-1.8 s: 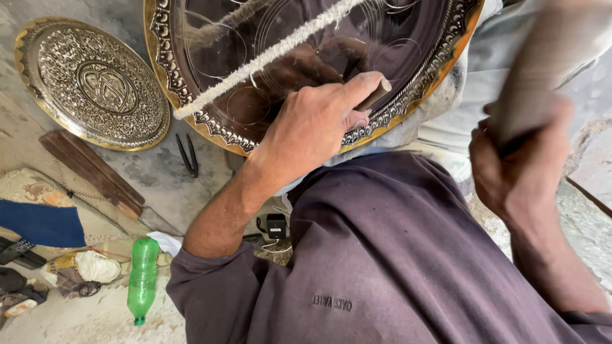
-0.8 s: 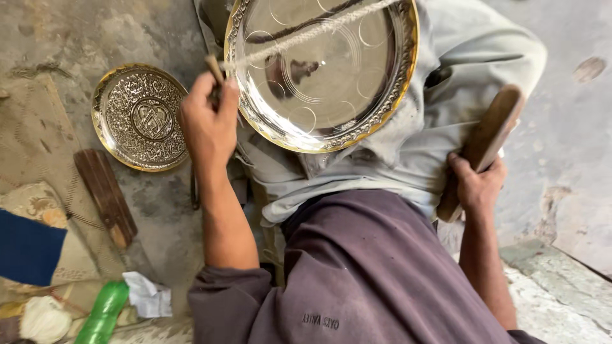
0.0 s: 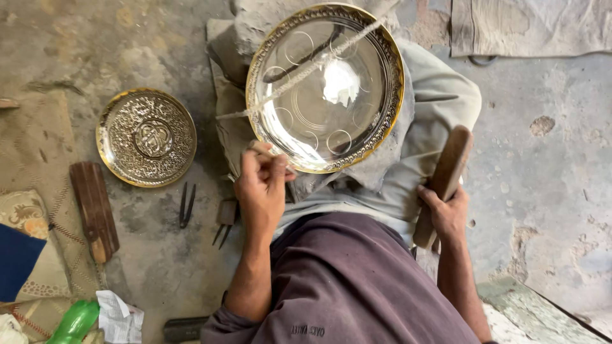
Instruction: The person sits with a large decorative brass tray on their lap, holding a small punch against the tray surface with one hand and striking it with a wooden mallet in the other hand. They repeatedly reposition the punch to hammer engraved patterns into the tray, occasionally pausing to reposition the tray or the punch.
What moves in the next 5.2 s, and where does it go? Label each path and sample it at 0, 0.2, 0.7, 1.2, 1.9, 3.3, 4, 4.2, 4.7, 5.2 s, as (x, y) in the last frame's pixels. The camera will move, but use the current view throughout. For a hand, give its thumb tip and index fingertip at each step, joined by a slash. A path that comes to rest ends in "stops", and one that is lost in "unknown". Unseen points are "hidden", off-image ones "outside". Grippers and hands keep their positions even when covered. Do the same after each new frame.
small metal punch: (271, 158) (320, 132) (362, 118) (362, 121) (361, 124) (358, 129) (355, 132) stops
wooden mallet stick: (444, 186) (461, 166) (464, 87) (460, 94) (462, 79) (454, 109) (448, 121) (448, 127) (434, 111) (439, 116)
left hand: (284, 155)/(273, 145) (337, 141)/(325, 124) (374, 132)/(362, 112) (372, 134)/(362, 116) (369, 138)/(359, 120) (365, 144)/(357, 124) (360, 147)/(354, 125) (360, 147)/(354, 125) (359, 151)/(351, 129) (356, 153)/(349, 131)
right hand: (420, 184)/(426, 180) (433, 168)/(448, 161) (468, 101)/(468, 70) (454, 92)/(454, 70) (461, 99)/(459, 72) (459, 110)/(450, 92) (453, 124)/(446, 104) (456, 132)/(450, 104) (446, 126)/(455, 102) (445, 138)/(442, 123)

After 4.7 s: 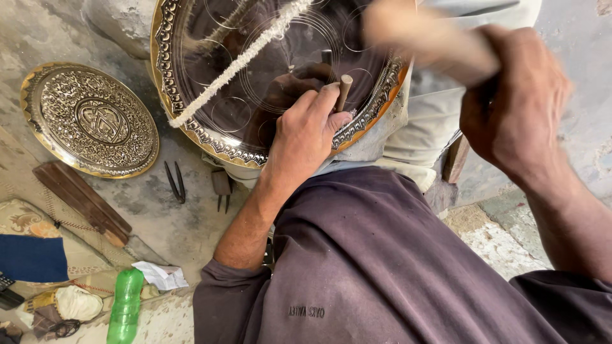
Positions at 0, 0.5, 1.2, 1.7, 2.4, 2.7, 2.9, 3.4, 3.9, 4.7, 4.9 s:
large brass tray with engraved rim: (285, 55) (285, 55) (285, 55) (285, 55) (285, 55) (285, 55) (285, 55) (285, 55) (285, 55) (288, 42) (293, 28)
small metal punch: (342, 94) (342, 96) (337, 103) (334, 102) (332, 108) (329, 111) (329, 112) (329, 113) (259, 154) (188, 93) (246, 131)
wooden mallet stick: (459, 53) (465, 52) (464, 94) (448, 65) (460, 76) (447, 114) (445, 115) (450, 97) (489, 111) (470, 124) (471, 123)
left hand: (352, 117)/(339, 86) (349, 120)/(337, 91) (345, 123)/(336, 94) (340, 125)/(331, 98) (336, 131)/(326, 108) (332, 130)/(325, 106) (331, 131)/(325, 106) (329, 135)/(325, 110) (285, 165)/(272, 154) (212, 109)/(167, 74) (254, 120)/(229, 96)
right hand: (474, 74)/(493, 38) (471, 85)/(469, 65) (470, 92)/(468, 56) (460, 95)/(474, 61) (457, 115)/(452, 85) (457, 119)/(455, 86) (448, 119)/(450, 85) (438, 126)/(453, 98) (469, 141)/(488, 107) (441, 118)/(449, 112) (441, 117)/(449, 110)

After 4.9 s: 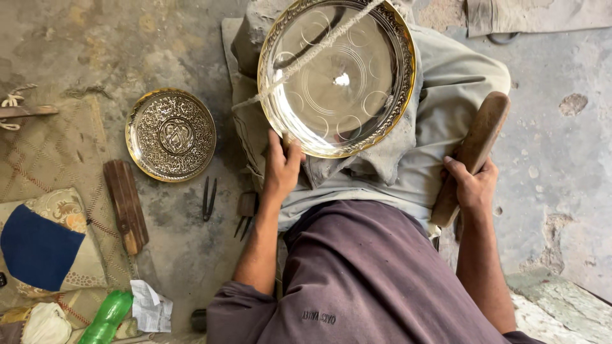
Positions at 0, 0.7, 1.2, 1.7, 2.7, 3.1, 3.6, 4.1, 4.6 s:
small metal punch: (288, 143) (292, 148) (350, 109) (377, 101) (375, 107) (375, 106) (373, 111) (371, 117) (369, 117)
wooden mallet stick: (471, 158) (472, 154) (476, 143) (481, 55) (448, 81) (481, 74) (441, 83) (449, 90) (473, 82)
left hand: (298, 132)/(282, 117) (307, 151)/(297, 154) (364, 117)/(355, 99) (388, 114)/(377, 98) (385, 119)/(375, 104) (382, 120)/(374, 104) (381, 124)/(374, 106) (379, 129)/(370, 112) (374, 134)/(366, 114)
right hand: (445, 152)/(451, 150) (449, 147)/(457, 142) (450, 150)/(462, 141) (498, 75)/(492, 45) (478, 78)/(468, 73) (478, 85)/(468, 80) (474, 90)/(467, 74) (479, 94)/(473, 70) (465, 95)/(469, 72)

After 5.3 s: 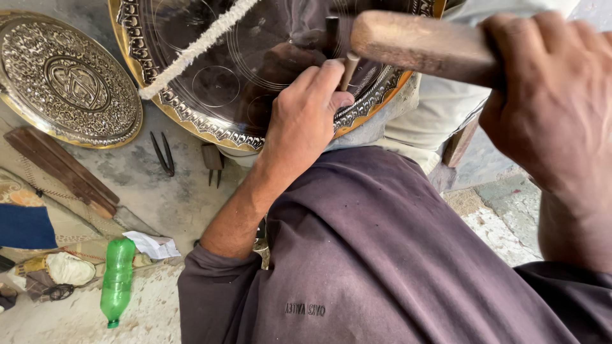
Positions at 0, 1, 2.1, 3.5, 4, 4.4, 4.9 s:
small metal punch: (347, 73) (342, 83) (336, 89) (186, 97) (212, 134) (272, 95) (356, 49)
wooden mallet stick: (478, 55) (472, 88) (463, 97) (488, 103) (493, 98) (496, 85) outside
left hand: (354, 94)/(344, 67) (345, 100)/(339, 72) (335, 108)/(331, 87) (202, 96)/(193, 101) (236, 127)/(212, 118) (299, 102)/(282, 88) (377, 66)/(356, 32)
right hand: (510, 70)/(500, 31) (482, 95)/(494, 50) (466, 97)/(462, 62) (450, 108)/(472, 80) (453, 103)/(473, 79) (457, 89)/(477, 68) (562, 23)/outside

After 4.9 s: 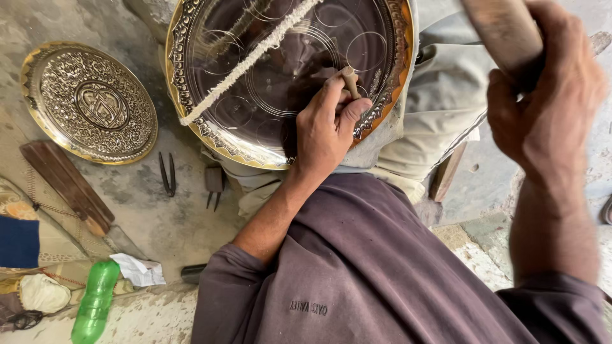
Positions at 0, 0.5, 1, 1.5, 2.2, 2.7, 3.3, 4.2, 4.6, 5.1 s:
small metal punch: (352, 86) (357, 82) (357, 84) (354, 87) (352, 91) (349, 94) (347, 99) (346, 105) (344, 105) (341, 109)
wooden mallet stick: (512, 40) (541, 27) (528, 28) (473, 33) (467, 37) (489, 41) (471, 72) (462, 87) (453, 88) (448, 80)
left hand: (369, 100)/(352, 73) (371, 98)/(355, 71) (369, 101)/(353, 73) (368, 104)/(353, 79) (363, 108)/(350, 82) (360, 111)/(347, 86) (356, 115)/(345, 92) (352, 120)/(344, 92) (350, 123)/(343, 94) (347, 127)/(339, 98)
right hand: (513, 76)/(540, 28) (515, 53)/(520, 16) (505, 44)/(510, 9) (513, 53)/(508, 20) (492, 58)/(506, 29) (486, 77)/(502, 35) (479, 72)/(476, 43) (489, 94)/(492, 52) (472, 99)/(477, 46) (479, 113)/(472, 77)

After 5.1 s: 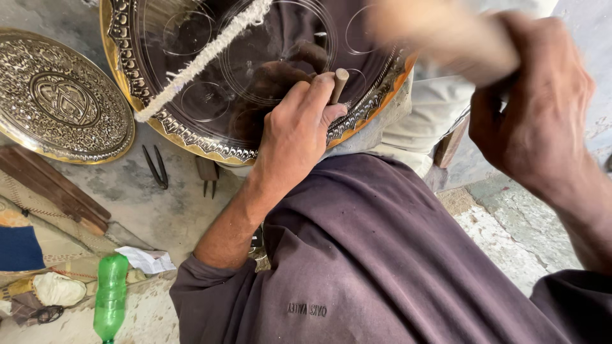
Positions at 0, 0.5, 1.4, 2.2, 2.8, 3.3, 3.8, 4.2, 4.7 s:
large brass tray with engraved rim: (268, 46) (268, 46) (268, 46) (268, 46) (268, 46) (268, 46) (270, 39) (263, 34) (270, 45)
small metal punch: (338, 87) (333, 95) (326, 102) (326, 100) (325, 105) (203, 140) (157, 103) (233, 143) (218, 162)
wooden mallet stick: (464, 43) (466, 87) (458, 97) (488, 75) (443, 109) (531, 68) (479, 77) (466, 95) (473, 89)
left hand: (345, 107)/(334, 74) (340, 111)/(331, 79) (332, 117)/(324, 89) (329, 122)/(321, 94) (325, 121)/(321, 98) (235, 137)/(216, 133) (172, 102)/(170, 102) (236, 133)/(194, 92) (225, 161)/(213, 153)
right hand: (500, 82)/(494, 39) (478, 79)/(498, 35) (466, 100)/(480, 65) (464, 103)/(475, 68) (454, 116)/(464, 80) (489, 111)/(519, 77) (446, 90)/(469, 65) (438, 103)/(459, 80) (441, 92)/(463, 67)

